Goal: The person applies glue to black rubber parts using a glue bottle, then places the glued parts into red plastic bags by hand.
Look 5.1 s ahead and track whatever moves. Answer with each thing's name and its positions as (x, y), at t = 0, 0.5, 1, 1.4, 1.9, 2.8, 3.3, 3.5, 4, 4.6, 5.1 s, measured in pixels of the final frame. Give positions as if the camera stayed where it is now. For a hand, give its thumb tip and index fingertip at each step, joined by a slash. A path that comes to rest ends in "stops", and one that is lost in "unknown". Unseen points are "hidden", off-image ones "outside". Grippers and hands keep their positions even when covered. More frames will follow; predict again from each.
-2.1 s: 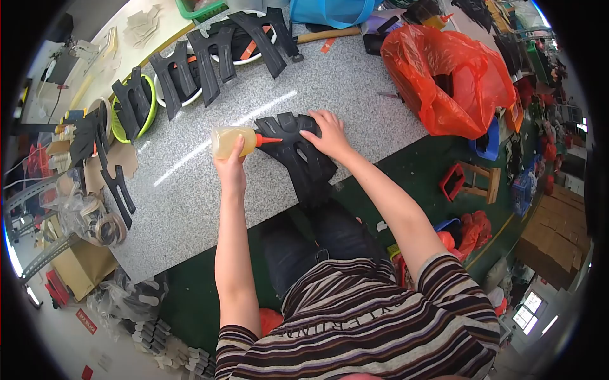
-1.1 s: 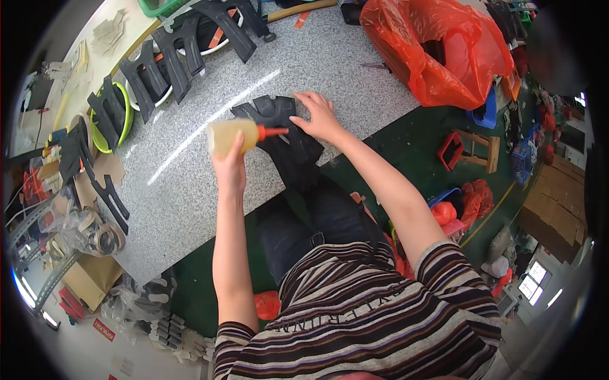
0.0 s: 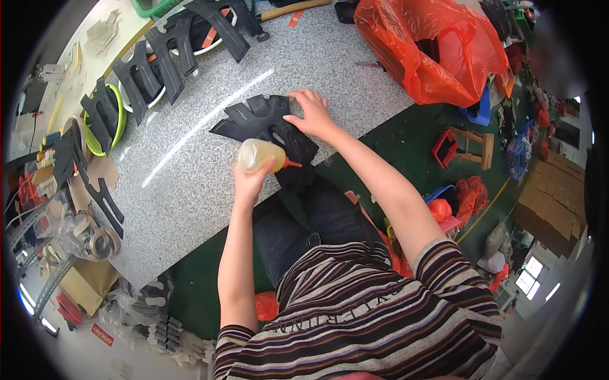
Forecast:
glue bottle with red nozzle: (262, 156) (156, 268) (154, 257) (190, 137) (204, 133) (243, 176) (241, 91) (234, 107) (266, 152) (162, 258) (169, 215)
black forked rubber part: (279, 132) (161, 188) (119, 181) stops
black forked rubber part: hidden hidden (275, 131) (275, 131) (275, 131) (275, 131) (275, 131) (275, 131) (275, 131) (153, 163) (145, 155)
left hand: (270, 159)/(259, 145) (151, 276)/(149, 255) (152, 260)/(151, 244) (197, 131)/(188, 127) (209, 129)/(200, 124) (246, 175)/(239, 161) (254, 90)/(241, 82) (243, 104)/(232, 96) (278, 156)/(265, 145) (158, 265)/(157, 243) (165, 216)/(165, 201)
right hand: (287, 118)/(289, 96) (157, 183)/(154, 160) (156, 181)/(154, 168) (278, 117)/(281, 93) (277, 119)/(281, 95) (279, 119)/(283, 93) (287, 122)/(287, 95) (288, 119)/(288, 94) (287, 116)/(284, 95) (155, 150)/(157, 133) (230, 121)/(223, 110)

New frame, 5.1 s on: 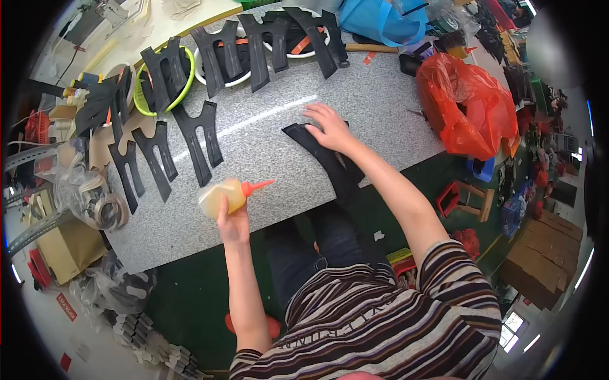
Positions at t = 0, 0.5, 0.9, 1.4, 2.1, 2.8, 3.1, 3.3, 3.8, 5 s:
glue bottle with red nozzle: (224, 198) (279, 122) (291, 136) (306, 161) (326, 108) (329, 148) (314, 185) (253, 209) (244, 198) (305, 152)
black forked rubber part: (328, 154) (328, 154) (328, 154) (328, 154) (328, 154) (328, 154) (336, 151) (298, 154) (249, 112) (249, 112)
left hand: (221, 197)/(222, 182) (289, 119)/(273, 112) (299, 133)/(287, 126) (317, 162)/(306, 154) (338, 110)/(324, 100) (340, 150)/(330, 142) (318, 186)/(315, 172) (253, 212)/(251, 191) (245, 196)/(242, 182) (316, 152)/(305, 143)
right hand: (310, 127)/(305, 115) (349, 137)/(352, 118) (351, 137)/(354, 118) (351, 138)/(354, 121) (354, 141)/(359, 120) (352, 141)/(353, 120) (355, 141)/(355, 124) (315, 140)/(311, 124) (305, 105)/(308, 93) (354, 144)/(359, 129)

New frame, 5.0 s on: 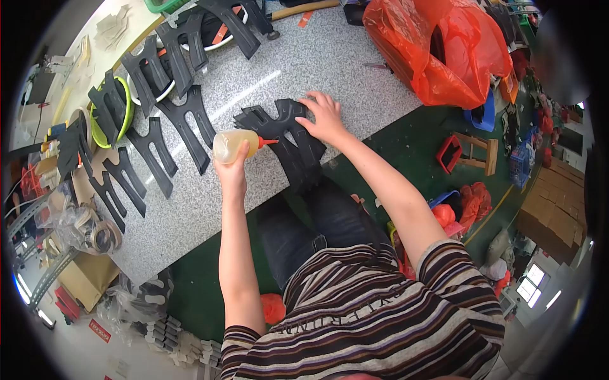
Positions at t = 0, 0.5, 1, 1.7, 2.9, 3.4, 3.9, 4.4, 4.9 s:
glue bottle with red nozzle: (236, 145) (253, 171) (260, 94) (272, 142) (210, 176) (233, 117) (254, 149) (286, 188) (279, 106)
left hand: (246, 143)/(235, 136) (257, 169)/(250, 157) (271, 93)/(259, 85) (284, 145)/(275, 135) (207, 175)/(209, 162) (242, 112)/(229, 108) (262, 148)/(251, 139) (294, 191)/(288, 182) (291, 106)/(277, 96)
right hand: (299, 120)/(301, 101) (304, 120)/(307, 99) (306, 124)/(308, 101) (305, 124)/(306, 102) (301, 129)/(303, 107) (316, 127)/(319, 109) (316, 127)/(319, 110) (316, 127)/(319, 111) (325, 133)/(328, 112)

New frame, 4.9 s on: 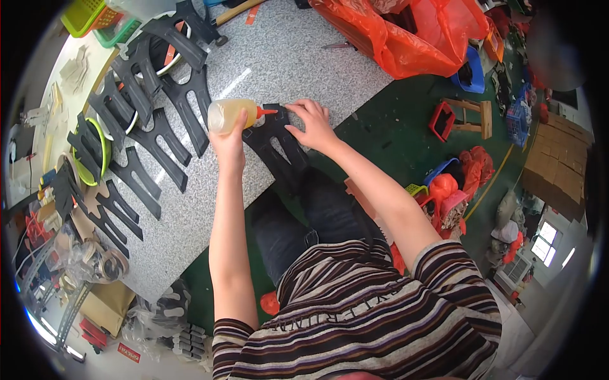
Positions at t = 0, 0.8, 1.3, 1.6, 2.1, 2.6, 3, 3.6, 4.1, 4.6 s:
glue bottle with red nozzle: (233, 115) (250, 146) (222, 197) (209, 205) (192, 153) (203, 152) (223, 161) (229, 153) (238, 117) (246, 143)
black forked rubber part: (270, 138) (270, 138) (266, 134) (254, 41) (249, 36) stops
left hand: (245, 113)/(230, 105) (263, 145)/(251, 135) (223, 198)/(222, 181) (208, 206)/(203, 191) (197, 149)/(186, 143) (208, 148)/(199, 142) (234, 160)/(222, 153) (234, 153)/(223, 141) (249, 115)/(236, 106) (258, 141)/(246, 134)
right hand: (290, 129)/(289, 107) (288, 126)/(286, 106) (280, 114)/(278, 96) (273, 31)/(280, 20) (278, 117)/(276, 99) (282, 126)/(280, 108) stops

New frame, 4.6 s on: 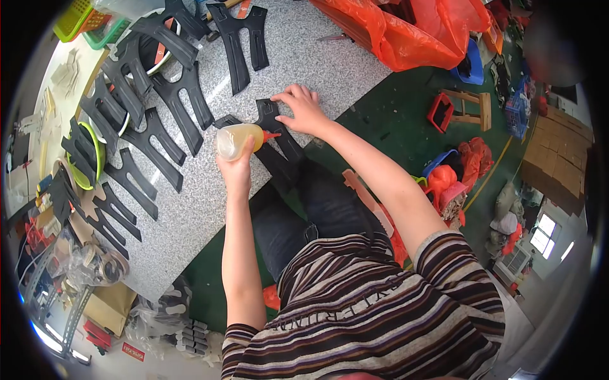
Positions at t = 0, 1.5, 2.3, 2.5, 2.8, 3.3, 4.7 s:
glue bottle with red nozzle: (240, 141) (180, 307) (189, 149) (189, 146) (204, 159) (231, 168) (242, 145)
left hand: (252, 139)/(240, 132) (175, 317)/(171, 303) (192, 145)/(181, 144) (192, 143)/(180, 141) (209, 159)/(198, 152) (239, 170)/(227, 163) (253, 143)/(242, 137)
right hand: (281, 120)/(275, 100) (169, 259)/(161, 251) unknown

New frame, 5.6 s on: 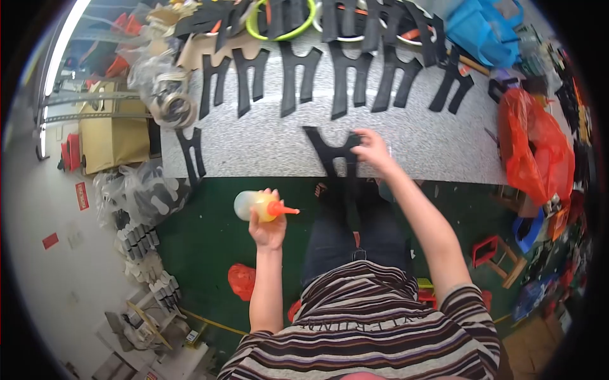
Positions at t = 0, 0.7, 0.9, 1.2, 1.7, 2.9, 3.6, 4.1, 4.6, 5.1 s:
glue bottle with red nozzle: (258, 206) (259, 173) (330, 142) (385, 127) stops
black forked rubber part: (337, 155) (221, 144) (221, 144) (221, 144) hidden hidden hidden hidden hidden hidden
red plastic bag: (535, 147) (535, 147) (535, 147) (535, 147) (541, 161) (538, 139) (567, 145) (544, 136) stops
stack of black rubber parts: hidden hidden hidden hidden (554, 171) (542, 135) (546, 139) (555, 140) (547, 139) (569, 154)
left hand: (250, 210)/(261, 191) (262, 172)/(254, 160) (344, 149)/(331, 117) (385, 132)/(398, 109) (545, 169)/(546, 166) (538, 136)/(531, 127) (536, 142)/(525, 129) (550, 148)/(542, 133) (547, 154)/(539, 135) (557, 165)/(559, 152)
right hand: (354, 150)/(353, 132) (349, 185)/(352, 179) (430, 214)/(431, 211) (466, 237)/(466, 234) (522, 190)/(520, 188) (531, 132)/(529, 130) (570, 150)/(566, 139) (551, 134)/(537, 129) (542, 139)/(532, 139) (566, 178)/(571, 143)

